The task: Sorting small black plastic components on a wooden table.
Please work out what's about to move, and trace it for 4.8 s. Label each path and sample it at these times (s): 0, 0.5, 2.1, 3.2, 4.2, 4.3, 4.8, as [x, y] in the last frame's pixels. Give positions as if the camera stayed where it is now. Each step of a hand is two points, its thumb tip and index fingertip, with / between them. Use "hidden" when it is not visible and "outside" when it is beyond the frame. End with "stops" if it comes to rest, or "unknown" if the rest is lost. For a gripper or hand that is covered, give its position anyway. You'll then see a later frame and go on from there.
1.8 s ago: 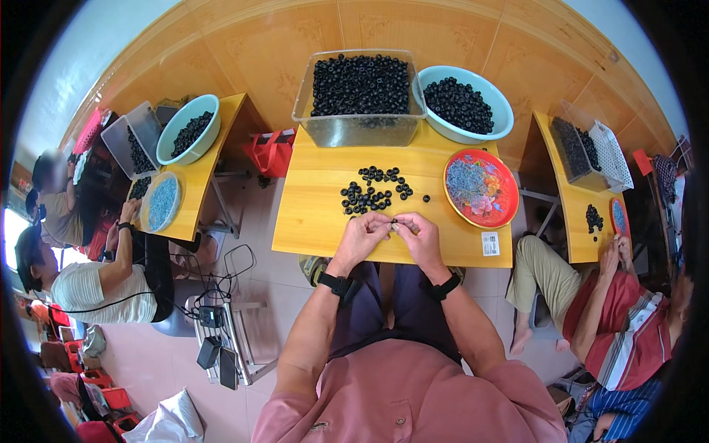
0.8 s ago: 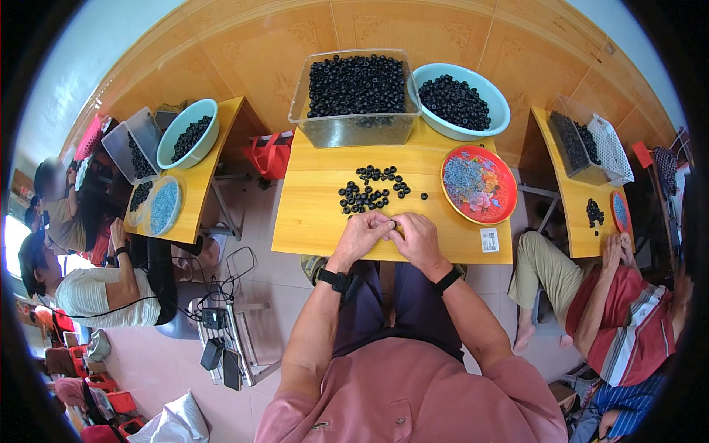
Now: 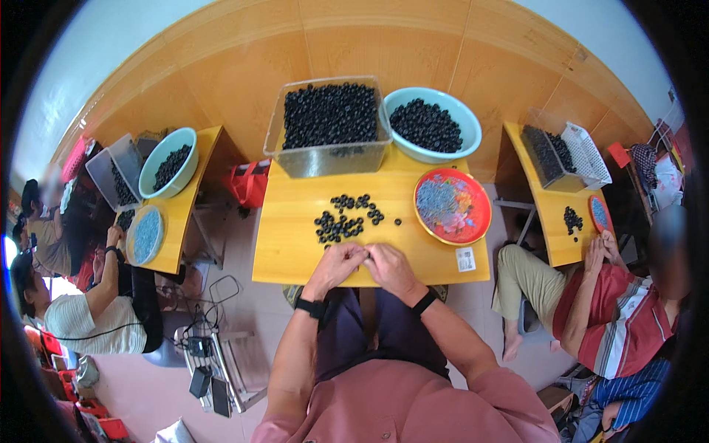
small black plastic wheel: [398, 221] [398, 221] hidden [363, 253] stops
thin metal axle pin: hidden hidden hidden hidden hidden [410, 234] [372, 249]
right hand: [366, 257]/[371, 251] [366, 263]/[373, 258] [396, 230]/[396, 228] [439, 221]/[437, 219] [436, 224]/[435, 219] [413, 234]/[413, 227] [374, 249]/[379, 243]

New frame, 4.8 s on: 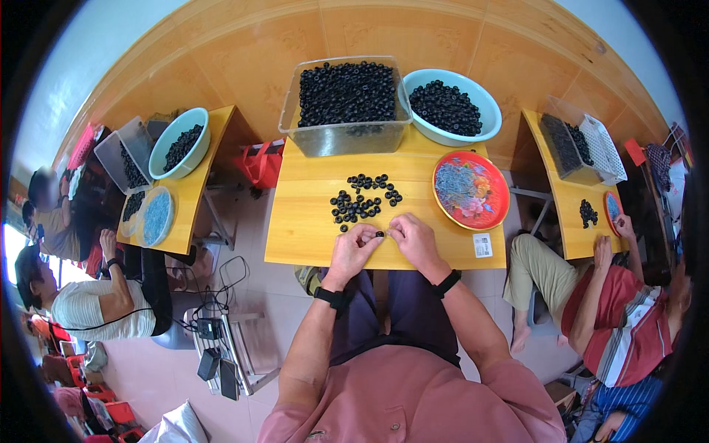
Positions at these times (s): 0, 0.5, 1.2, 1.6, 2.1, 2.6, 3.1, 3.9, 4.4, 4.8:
small black plastic wheel: hidden hidden hidden hidden hidden hidden [396, 220] [391, 230] stops
right hand: [390, 231]/[395, 225] [390, 230]/[395, 227] [387, 233]/[388, 228] [394, 217]/[395, 213] [386, 188]/[382, 188] [394, 198]/[394, 197] [399, 220]/[401, 215] [393, 231]/[391, 226] [390, 233]/[391, 230] [391, 229]/[386, 226]

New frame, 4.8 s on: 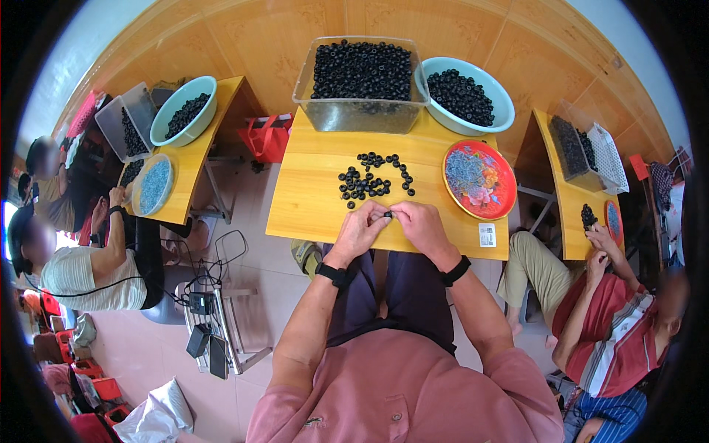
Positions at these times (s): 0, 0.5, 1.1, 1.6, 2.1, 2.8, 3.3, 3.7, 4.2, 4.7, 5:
left hand: [388, 218]/[383, 212] [385, 214]/[381, 210] [386, 213]/[386, 209] [388, 217]/[385, 213] [388, 219]/[385, 222] [387, 223]/[381, 226] [386, 225]/[379, 227] [385, 222]/[379, 224] [378, 216]/[371, 222] [387, 214]/[380, 219] [388, 215]/[381, 220]
right hand: [397, 210]/[393, 208] [392, 214]/[388, 212] [388, 219]/[390, 204] [384, 220]/[397, 216] [383, 224]/[400, 224] [379, 227]/[396, 224] [381, 228]/[394, 228] [380, 226]/[394, 227] [437, 148]/[442, 150] [396, 158]/[392, 156] [391, 164]/[388, 161]

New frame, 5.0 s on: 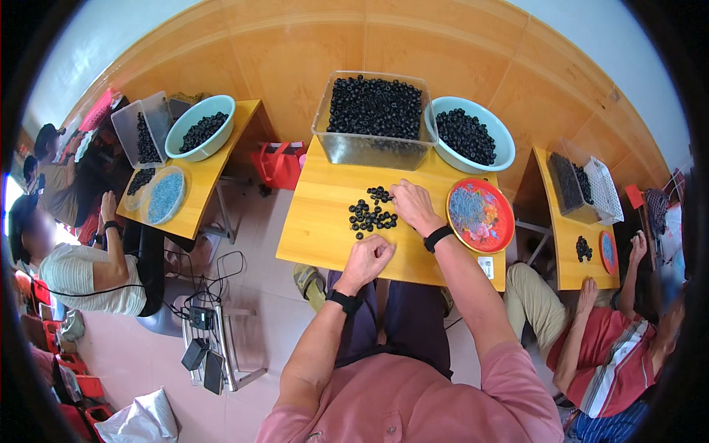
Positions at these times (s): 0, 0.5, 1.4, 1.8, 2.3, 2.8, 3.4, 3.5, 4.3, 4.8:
small black plastic wheel: hidden [392, 215] [381, 239] [382, 240] [382, 241] [383, 241] [381, 238] [381, 238] [383, 241] [387, 242]
thin metal axle pin: hidden hidden hidden hidden hidden [445, 231] [387, 244] stops
left hand: [393, 247]/[386, 251] [392, 245]/[384, 251] [383, 245]/[380, 238] stops
right hand: [397, 198]/[395, 195] [398, 218]/[393, 212] [441, 227]/[438, 226] [470, 231]/[465, 225] [472, 232]/[470, 229] [452, 233]/[450, 228] [387, 250]/[393, 244] [387, 251]/[393, 244] [396, 240]/[398, 238] [391, 244]/[393, 238]

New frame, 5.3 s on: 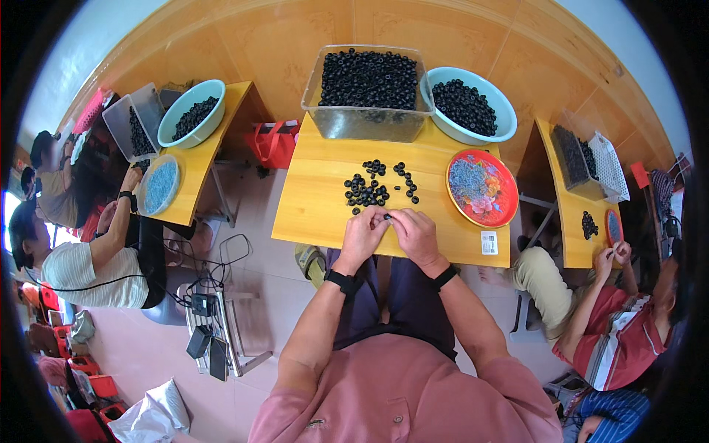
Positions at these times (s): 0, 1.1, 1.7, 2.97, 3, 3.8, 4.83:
small black plastic wheel: [410, 194] [396, 215] stops

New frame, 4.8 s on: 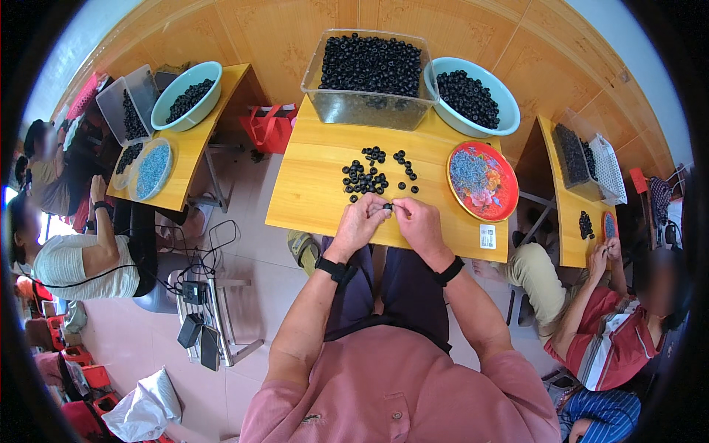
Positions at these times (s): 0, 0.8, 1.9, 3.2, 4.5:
small black plastic wheel: [401, 185] [401, 185] [401, 185] [401, 185] [405, 216]
left hand: [387, 210]/[385, 205] [386, 206]/[382, 201] [399, 220]/[384, 217] [322, 333]/[304, 304] [403, 220]/[399, 215]
right hand: [397, 205]/[396, 203] [392, 207]/[389, 202] [390, 212]/[395, 213] [432, 157]/[434, 151] [405, 221]/[408, 213]

